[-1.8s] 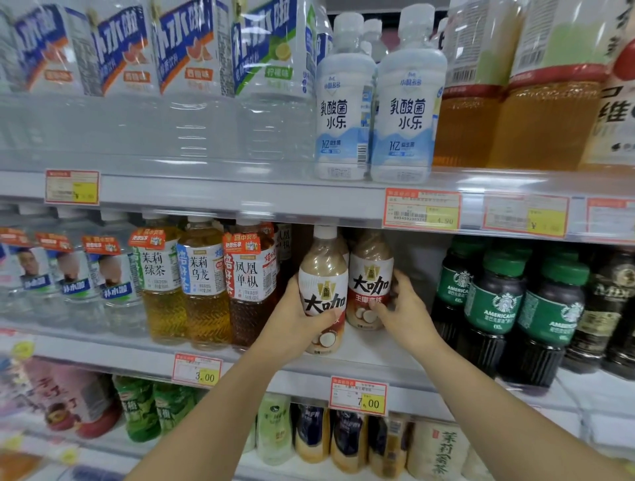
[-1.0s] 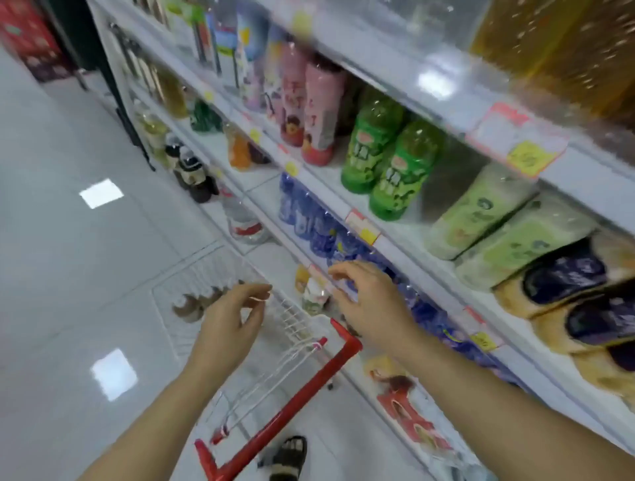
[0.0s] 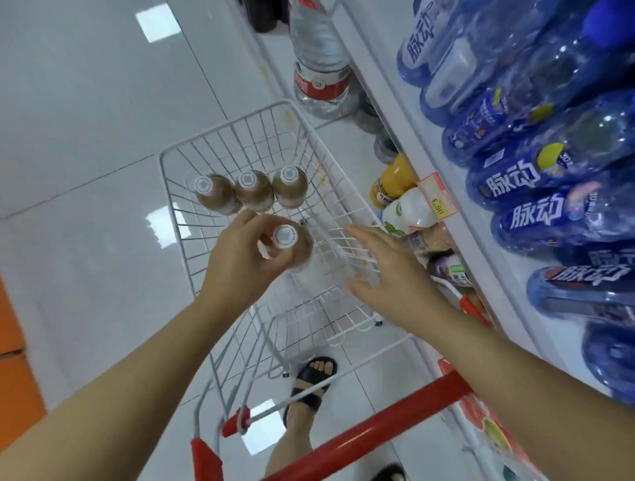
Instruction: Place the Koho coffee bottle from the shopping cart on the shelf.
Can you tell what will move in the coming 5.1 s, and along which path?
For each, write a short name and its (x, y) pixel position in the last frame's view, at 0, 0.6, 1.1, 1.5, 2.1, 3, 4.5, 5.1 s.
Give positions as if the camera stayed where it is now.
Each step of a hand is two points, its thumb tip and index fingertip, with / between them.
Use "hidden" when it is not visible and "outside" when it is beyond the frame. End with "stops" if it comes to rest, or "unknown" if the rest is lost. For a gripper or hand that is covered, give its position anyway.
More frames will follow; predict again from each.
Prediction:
Koho coconut latte bottle: (290, 242) (386, 211) (424, 229) hidden hidden hidden hidden hidden
Koho coconut latte bottle: (290, 185) (293, 181) (309, 216) hidden hidden hidden hidden hidden
left hand: (296, 245)/(294, 227) (300, 175)/(289, 153) (309, 217)/(305, 190) unknown
right hand: (343, 278)/(344, 224) (359, 235)/(391, 182) (394, 259)/(433, 191) unknown

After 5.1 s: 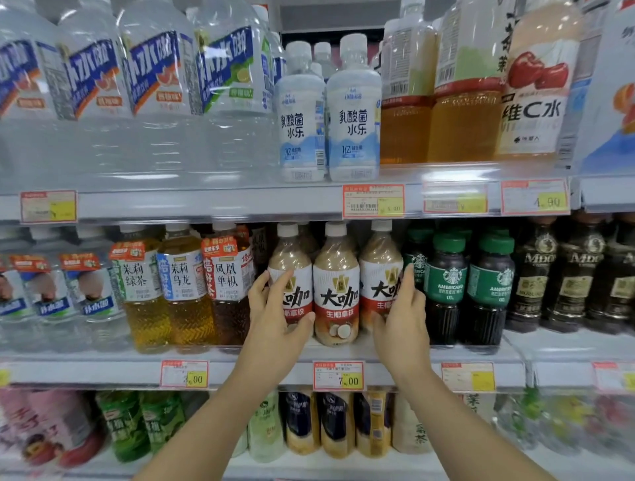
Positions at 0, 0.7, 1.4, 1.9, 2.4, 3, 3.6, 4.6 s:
Koho coconut latte bottle: (381, 278) (380, 275) (374, 272) (376, 267) (375, 256) stops
left hand: (310, 310)/(292, 264) (305, 310)/(294, 268) (304, 313)/(291, 269) (304, 314)/(292, 271) (271, 337)/(273, 304) outside outside outside
right hand: (375, 311)/(412, 262) (385, 306)/(375, 259) (379, 281)/(362, 245) (380, 301)/(369, 260) (328, 333)/(314, 316) outside outside outside

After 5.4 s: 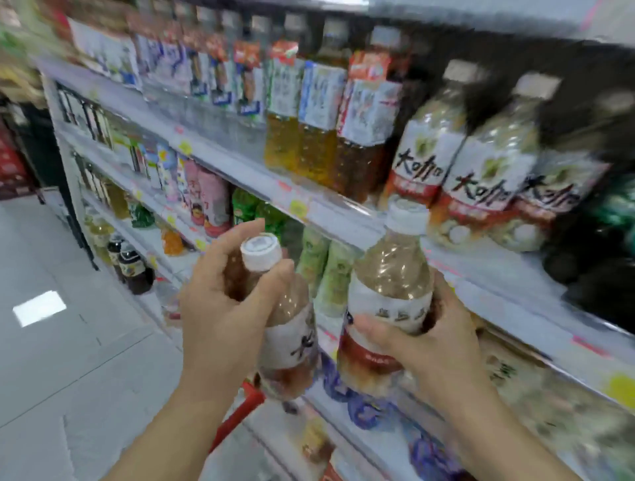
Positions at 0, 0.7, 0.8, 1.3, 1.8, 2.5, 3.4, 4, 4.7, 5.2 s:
Koho coconut latte bottle: (387, 303) outside outside (564, 167) (572, 146) (593, 45) (593, 45) (593, 45) hidden hidden
Koho coconut latte bottle: (283, 325) (467, 244) (428, 235) (379, 194) (358, 182) (416, 164) (580, 203) (563, 201) (569, 190) (553, 206)
left hand: (291, 268)/(274, 229) (509, 175)/(503, 112) (475, 173)/(482, 112) (429, 148)/(440, 94) (405, 138)/(414, 93) (502, 112)/(504, 41) (445, 181)/(462, 135) (451, 213)/(465, 144) stops
right hand: (350, 334)/(381, 272) (538, 221)/outside (531, 218)/outside (520, 187)/outside (520, 237)/(556, 156) (505, 214)/(579, 151) (489, 233)/(603, 176) (487, 223)/(576, 181) (510, 192)/(603, 163) (480, 214)/(581, 189)

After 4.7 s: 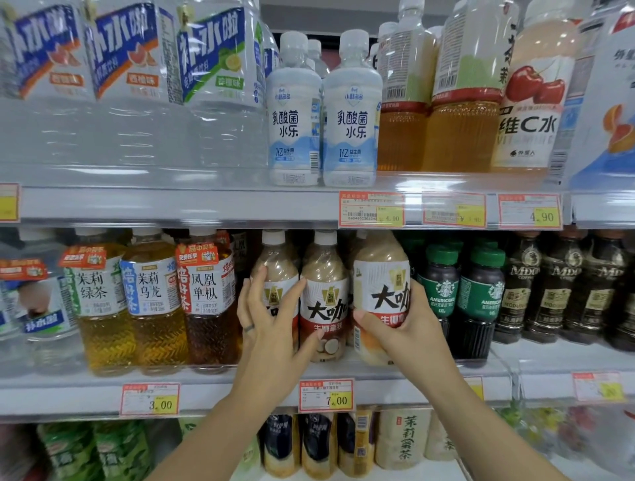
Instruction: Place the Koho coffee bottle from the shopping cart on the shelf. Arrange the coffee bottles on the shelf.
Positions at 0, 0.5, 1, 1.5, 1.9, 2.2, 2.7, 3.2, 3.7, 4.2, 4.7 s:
Koho coconut latte bottle: (381, 296) (375, 298) (372, 293) (368, 290) (369, 290) (369, 290) (372, 293) (378, 288) stops
green-capped Starbucks Americano bottle: (439, 293) (439, 293) (439, 293) (439, 293) (439, 293) (439, 293) (439, 293) (439, 293) (447, 294) (457, 295) (436, 286)
green-capped Starbucks Americano bottle: (478, 303) (478, 303) (478, 303) (478, 303) (478, 303) (478, 303) (478, 303) (478, 303) (487, 299) (570, 295) (565, 300)
left hand: (319, 332)/(302, 279) (321, 336)/(304, 280) (323, 337)/(304, 282) (327, 340)/(303, 281) (329, 340)/(302, 277) (329, 338)/(302, 277) (327, 340)/(303, 278) (359, 337)/(347, 289) (469, 298)/(436, 240) (464, 302)/(462, 251) (451, 303)/(449, 258)
right hand: (353, 312)/(388, 275) (339, 325)/(382, 281) (365, 321)/(390, 270) (358, 312)/(386, 255) (355, 290)/(367, 235) (356, 293)/(369, 236) (355, 297)/(372, 239) (447, 291)/(452, 255) (467, 310)/(492, 273) (547, 307)/(575, 265) (539, 308)/(579, 270)

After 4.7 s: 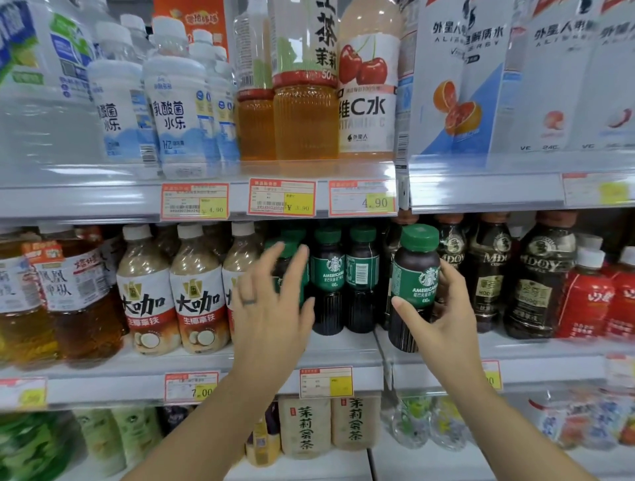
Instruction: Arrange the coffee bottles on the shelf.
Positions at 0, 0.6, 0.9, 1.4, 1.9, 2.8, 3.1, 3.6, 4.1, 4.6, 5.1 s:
green-capped Starbucks Americano bottle: (414, 288) (435, 284) (440, 284) (424, 282) (336, 298) (282, 358) (276, 356) (267, 352) (241, 359) (223, 361) (208, 362)
green-capped Starbucks Americano bottle: (361, 278) (361, 278) (367, 283) (350, 294) (284, 379) (263, 436) (259, 437) (257, 431) (241, 438) (233, 436) (224, 435)
green-capped Starbucks Americano bottle: (328, 279) (328, 279) (328, 279) (328, 279) (328, 279) (328, 279) (325, 278) (330, 272) (298, 314) stops
left hand: (309, 294)/(298, 249) (357, 245)/(350, 208) (370, 250)/(356, 227) (346, 273)/(344, 242) (301, 331)/(311, 293) (279, 384)/(297, 325) (279, 383)/(295, 325) (273, 383)/(290, 324) (258, 394)/(277, 327) (249, 394)/(271, 326) (240, 396)/(262, 328)
right hand: (394, 297)/(428, 256) (411, 293)/(440, 252) (413, 296)/(443, 254) (397, 301)/(426, 255) (315, 318)/(328, 268) (339, 272)/(355, 243) (320, 279)/(344, 251) (327, 275)/(352, 248) (262, 280)/(283, 241) (277, 264)/(300, 214) (272, 254)/(280, 225)

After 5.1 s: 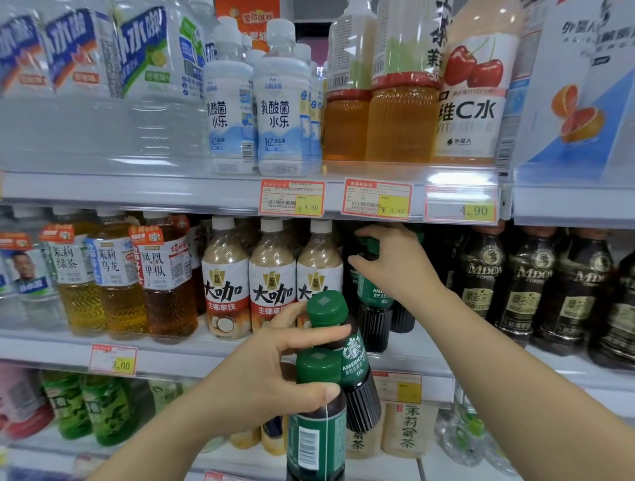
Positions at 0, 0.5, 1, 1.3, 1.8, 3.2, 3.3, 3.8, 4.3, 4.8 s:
green-capped Starbucks Americano bottle: (375, 293) (389, 292) (389, 292) (389, 292) (389, 292) (376, 287) (376, 284) (378, 281) hidden hidden
green-capped Starbucks Americano bottle: (352, 359) (442, 325) (430, 298) (432, 285) (432, 285) (432, 285) (432, 285) (432, 285) (432, 285) (420, 291)
green-capped Starbucks Americano bottle: (317, 426) (398, 402) (351, 381) (363, 369) (447, 337) (447, 317) (447, 315) (420, 305) (374, 291) (381, 287)
left hand: (342, 392)/(361, 328) (422, 359)/(444, 300) (371, 330)/(382, 286) (376, 319)/(389, 280) (389, 299)/(350, 242) (384, 311)/(353, 260) (383, 310)/(354, 257) (368, 307)/(365, 260) (382, 321)/(370, 260) (393, 314)/(365, 253)
right hand: (348, 254)/(355, 226) (403, 359)/(392, 302) (397, 313)/(413, 280) (416, 299)/(440, 265) (421, 345)/(432, 316) (426, 321)/(431, 295) (428, 321)/(432, 294) (397, 326)/(408, 285) (353, 310)/(378, 259) (405, 316)/(428, 266)

